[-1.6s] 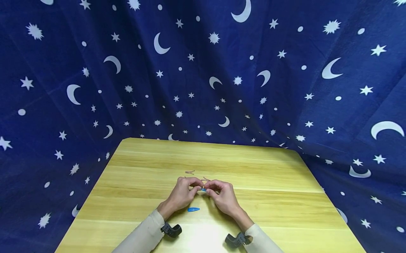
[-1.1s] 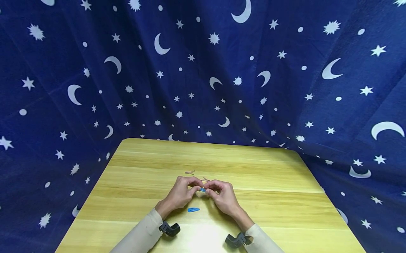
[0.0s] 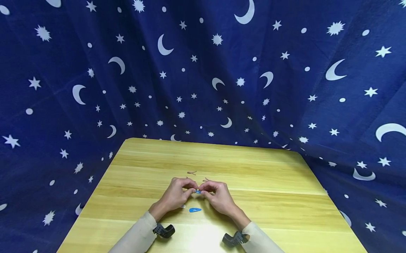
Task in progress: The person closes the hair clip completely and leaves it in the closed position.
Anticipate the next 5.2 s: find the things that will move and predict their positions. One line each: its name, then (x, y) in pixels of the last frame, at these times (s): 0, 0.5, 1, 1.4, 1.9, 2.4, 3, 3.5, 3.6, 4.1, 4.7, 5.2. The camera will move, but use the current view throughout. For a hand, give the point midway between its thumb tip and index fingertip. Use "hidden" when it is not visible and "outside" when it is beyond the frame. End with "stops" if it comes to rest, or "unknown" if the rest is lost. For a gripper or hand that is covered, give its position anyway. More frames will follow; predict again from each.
blue snap hair clip: (198, 192) (193, 191) (187, 190) (183, 191) (180, 193) stops
left hand: (201, 192) (195, 191) (189, 191) (184, 192) (182, 194) (181, 197) (182, 197) (182, 196) (182, 195) (183, 189) (187, 183) (191, 180)
right hand: (203, 194) (197, 192) (191, 192) (187, 194) (184, 195) (184, 198) (184, 199) (185, 198) (185, 198) (187, 193) (195, 186) (200, 182)

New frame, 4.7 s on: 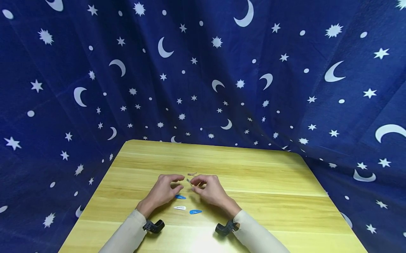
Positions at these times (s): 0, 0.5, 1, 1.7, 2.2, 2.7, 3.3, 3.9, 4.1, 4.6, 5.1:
blue snap hair clip: (190, 182) (190, 182) (190, 182) (190, 182) (190, 183) (191, 181) (194, 184) (196, 187) (197, 188) stops
left hand: (187, 185) (192, 182) (192, 181) (193, 181) (193, 182) (194, 181) (196, 184) (198, 188) (199, 189) stops

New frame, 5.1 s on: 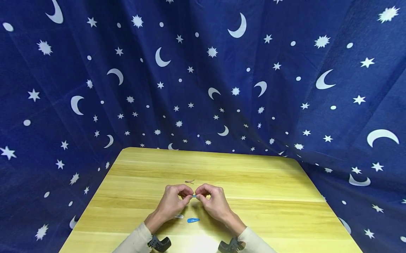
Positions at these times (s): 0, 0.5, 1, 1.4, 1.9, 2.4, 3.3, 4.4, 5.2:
blue snap hair clip: (194, 197) (194, 196) (195, 197) (196, 196) (195, 196) (195, 196) (194, 202) (192, 209) (192, 210)
right hand: (199, 198) (200, 198) (201, 198) (201, 197) (202, 197) (201, 196) (200, 203) (199, 212) (199, 209)

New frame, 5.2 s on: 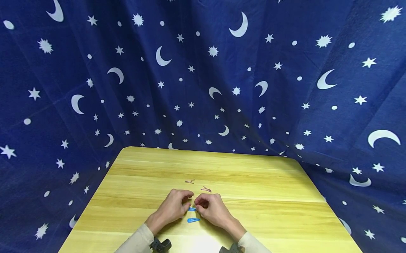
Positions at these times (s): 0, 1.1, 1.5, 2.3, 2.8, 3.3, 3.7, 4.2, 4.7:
left hand: (196, 202) (205, 187) (208, 187) (209, 189) (210, 189) (211, 192) (209, 191) (207, 190) (205, 190)
right hand: (199, 209) (213, 190) (214, 189) (212, 191) (212, 191) (212, 192) stops

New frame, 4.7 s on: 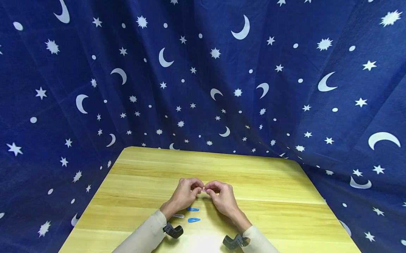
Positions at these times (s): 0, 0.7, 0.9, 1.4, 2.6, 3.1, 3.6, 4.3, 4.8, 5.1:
pink snap hair clip: (204, 190) (203, 191) (203, 191) (201, 192) (190, 192) (186, 192) (182, 194) (181, 197) stops
left hand: (206, 190) (206, 192) (206, 192) (204, 192) (193, 193) (189, 193) (184, 195) (183, 200) stops
right hand: (210, 192) (210, 194) (210, 194) (208, 194) (197, 194) (193, 194) (189, 195) (187, 199) stops

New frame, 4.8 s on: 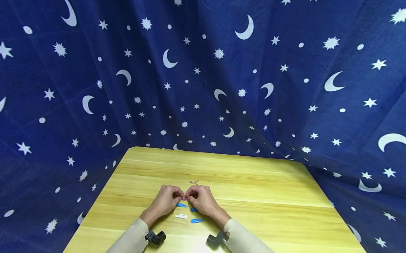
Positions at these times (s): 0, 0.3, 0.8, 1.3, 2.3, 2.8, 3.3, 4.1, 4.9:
left hand: (186, 201) (187, 200) (187, 199) (187, 193) (191, 183) (193, 181) (194, 185) stops
right hand: (190, 200) (190, 200) (191, 199) (194, 195) (200, 185) (200, 184) stops

